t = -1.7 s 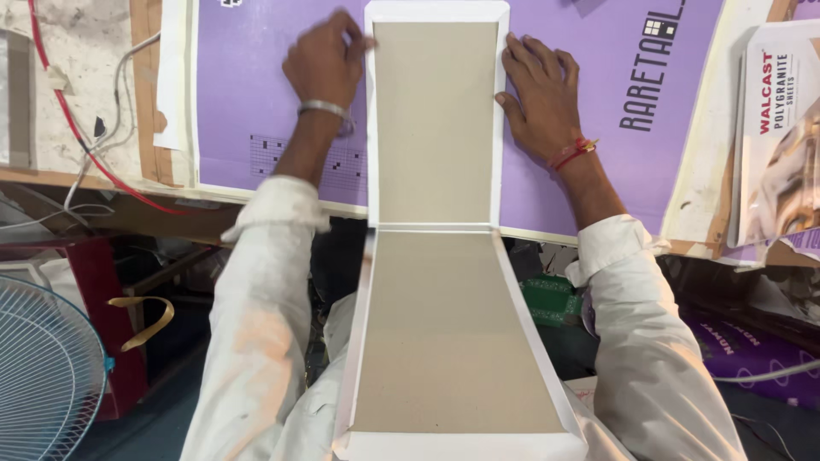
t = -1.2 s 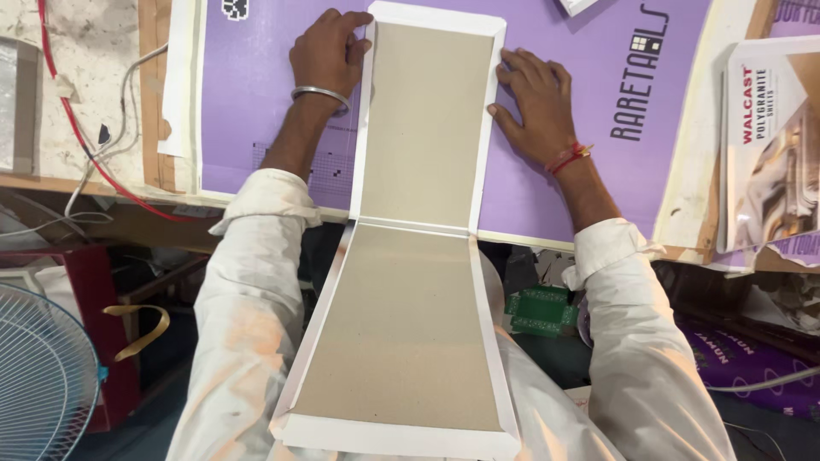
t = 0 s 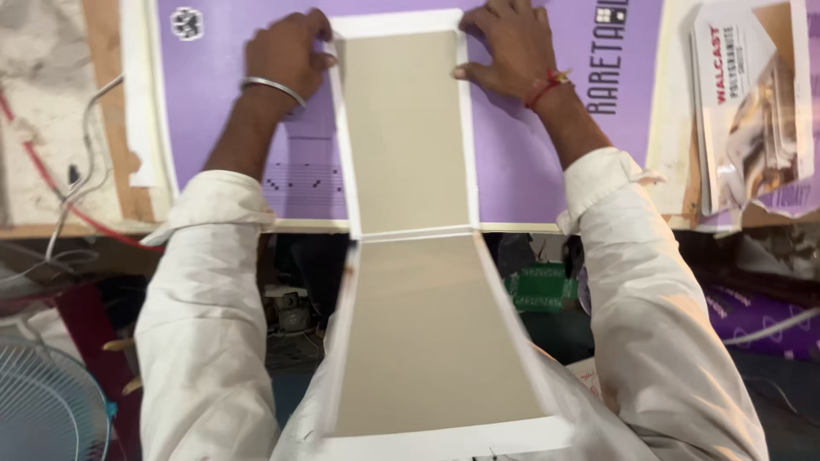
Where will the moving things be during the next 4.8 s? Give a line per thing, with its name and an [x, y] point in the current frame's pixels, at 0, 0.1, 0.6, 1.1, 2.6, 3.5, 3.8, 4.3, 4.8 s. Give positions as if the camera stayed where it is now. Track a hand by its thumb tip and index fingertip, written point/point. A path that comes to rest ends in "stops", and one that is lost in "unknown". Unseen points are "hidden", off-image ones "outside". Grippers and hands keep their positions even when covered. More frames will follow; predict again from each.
white-edged grey board folder cover with Walcast print: [416, 234] [423, 239] [426, 262] [428, 277] [416, 279] [414, 268] [415, 273] [425, 289] [429, 286]
left hand: [330, 60]/[321, 37] [332, 70]/[324, 49] [340, 91]/[330, 71] [357, 148]/[329, 96] [346, 126]/[325, 108] [443, 140]/[425, 78] [440, 143]/[423, 92] [422, 153]/[416, 93] [422, 149]/[422, 116]
right hand: [458, 76]/[469, 30] [460, 83]/[468, 34] [454, 96]/[452, 21] [450, 124]/[448, 82] [457, 131]/[457, 90] [437, 131]/[449, 76] [435, 131]/[448, 81] [435, 139]/[445, 91] [438, 133]/[443, 102]

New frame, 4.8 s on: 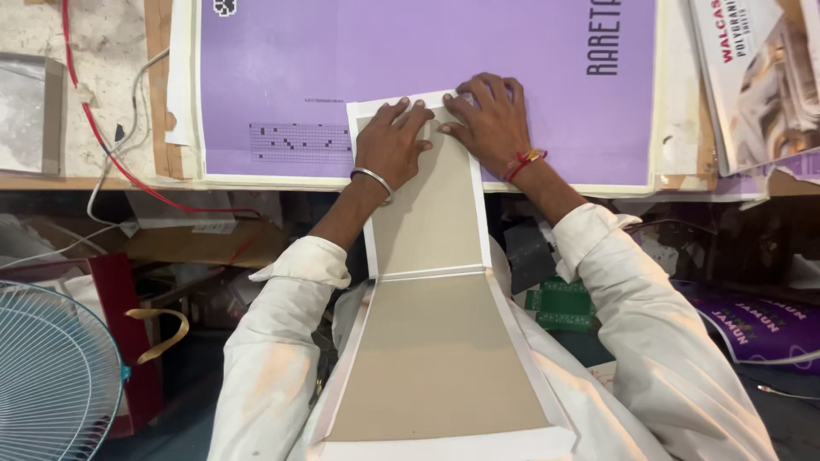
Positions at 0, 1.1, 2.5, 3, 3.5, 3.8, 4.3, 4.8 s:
white-edged grey board folder cover with Walcast print: [432, 273] [443, 147] [432, 284] [433, 274] [439, 287] [432, 286] [433, 282] [437, 281]
left hand: [429, 142]/[430, 111] [331, 153]/[336, 144] [386, 125]/[359, 101] [391, 115]/[361, 97] [389, 125]/[365, 105] [387, 121]/[346, 85] [386, 127]/[379, 87] [433, 133]/[410, 82]
right hand: [445, 127]/[449, 99] [645, 188]/[645, 189] [482, 148]/[501, 105] [485, 146]/[502, 96] [485, 149]/[496, 102] [480, 147]/[498, 78] [481, 132]/[485, 85] [480, 126]/[475, 107]

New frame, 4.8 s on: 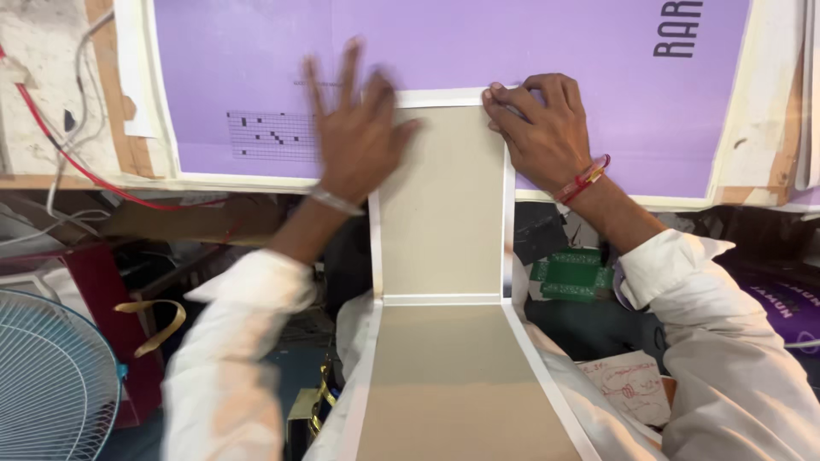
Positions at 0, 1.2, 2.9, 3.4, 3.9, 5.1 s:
white-edged grey board folder cover with Walcast print: [442, 300] [435, 149] hidden hidden hidden hidden
left hand: [436, 128]/[408, 66] [380, 233]/[339, 176] [657, 38]/[650, 33] [645, 41]/[639, 33] [647, 36]/[639, 27] [359, 176]/[389, 133]
right hand: [493, 118]/[488, 96] [633, 164]/[635, 143] outside outside outside [448, 229]/[450, 225]

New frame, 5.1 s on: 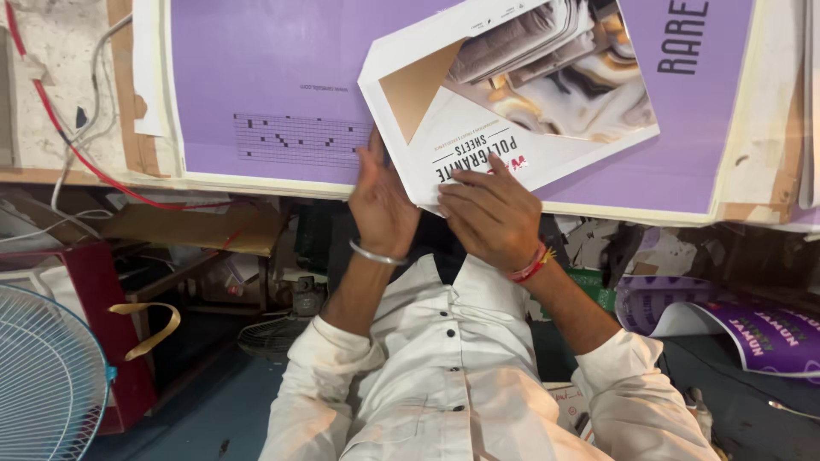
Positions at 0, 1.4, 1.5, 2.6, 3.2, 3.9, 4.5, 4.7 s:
white-edged grey board folder cover with Walcast print: [512, 96] [506, 85] [511, 87] [482, 92] [454, 136] [444, 93] [446, 139] [441, 151]
left hand: [359, 152]/[389, 116] [479, 205]/[470, 202] [479, 199]/[471, 198] [268, 208]/[214, 190] [370, 108]/[371, 53] [364, 64]/[351, 26] [323, 134]/[266, 63] [321, 119]/[267, 91]
right hand: [443, 201]/[444, 195] [486, 203]/[486, 207] [484, 210]/[490, 209] [771, 114]/outside [681, 214]/[773, 202] [558, 58]/outside [598, 124]/[652, 46] [579, 141]/[612, 77]

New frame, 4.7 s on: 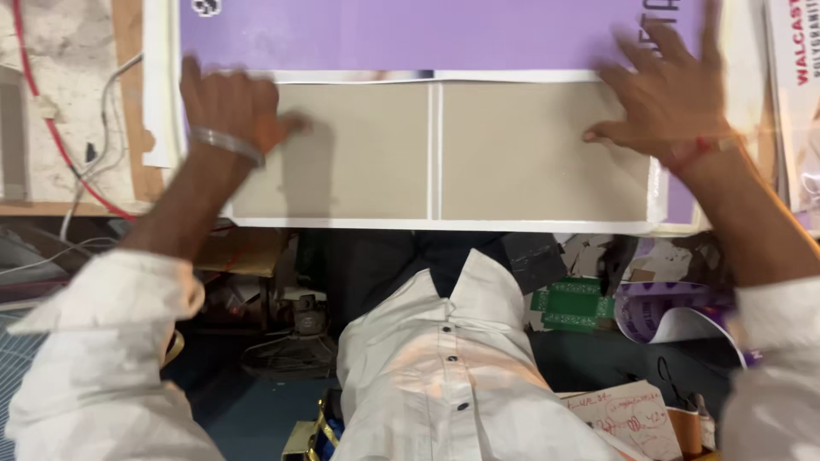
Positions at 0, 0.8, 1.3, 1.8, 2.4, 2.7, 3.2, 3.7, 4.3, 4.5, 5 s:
white-edged grey board folder cover with Walcast print: [436, 150] [419, 130] [401, 144] [356, 159] [445, 150] [447, 110] [462, 138] [467, 142] [429, 140] [433, 131] [432, 138]
left hand: [316, 116]/[261, 87] [370, 112]/[317, 39] [474, 276]/[457, 269] [420, 305]/[344, 250] [328, 124]/[328, 78] [318, 72]/[314, 17] [368, 162]/[343, 65] [306, 141]/[277, 76] [387, 144]/[381, 11] [412, 135]/[421, 39] [463, 141]/[460, 69]
right hand: [571, 141]/[603, 79] [527, 103]/[569, 25] [433, 141]/[423, 41] [600, 42]/[606, 6] [479, 204]/[487, 149] [545, 107]/[554, 36] [549, 144]/[560, 62] [581, 143]/[610, 29] [491, 139]/[502, 1] [479, 131]/[470, 45] [474, 133]/[461, 65]

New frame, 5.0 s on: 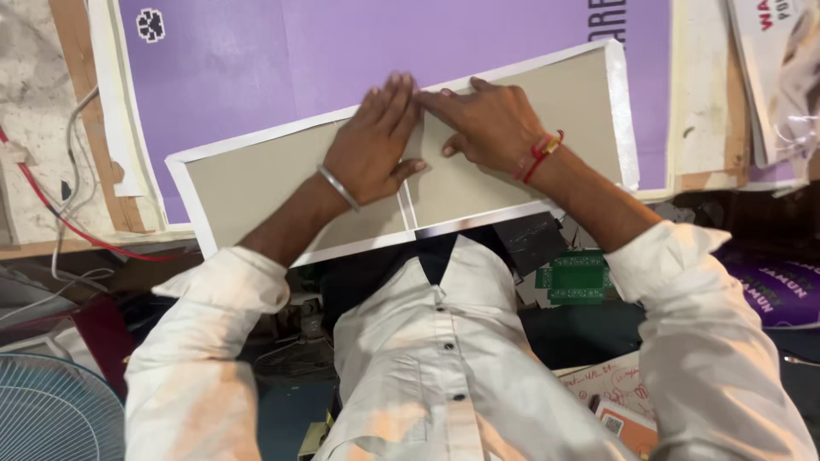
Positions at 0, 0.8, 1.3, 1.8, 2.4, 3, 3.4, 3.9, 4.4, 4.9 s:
white-edged grey board folder cover with Walcast print: [401, 164] [396, 172] [402, 182] [402, 175] [419, 173] [415, 302] [427, 285] [423, 294] [424, 286] [429, 291]
left hand: [432, 163]/[420, 94] [360, 174]/[325, 105] [281, 209]/[218, 164] [277, 205]/[215, 164] [356, 191]/[299, 155] [336, 169]/[311, 138] [385, 161]/[349, 112] [360, 148]/[319, 110] [352, 140]/[322, 101] [356, 143]/[330, 100]
right hand: [442, 153]/[420, 91] [449, 138]/[457, 59] [527, 94]/[552, 44] [530, 92]/[549, 39] [397, 300]/[346, 239] [507, 428]/[468, 404] [480, 183]/[480, 148] [456, 132]/[477, 84] [456, 124]/[476, 75] [452, 133]/[457, 81]

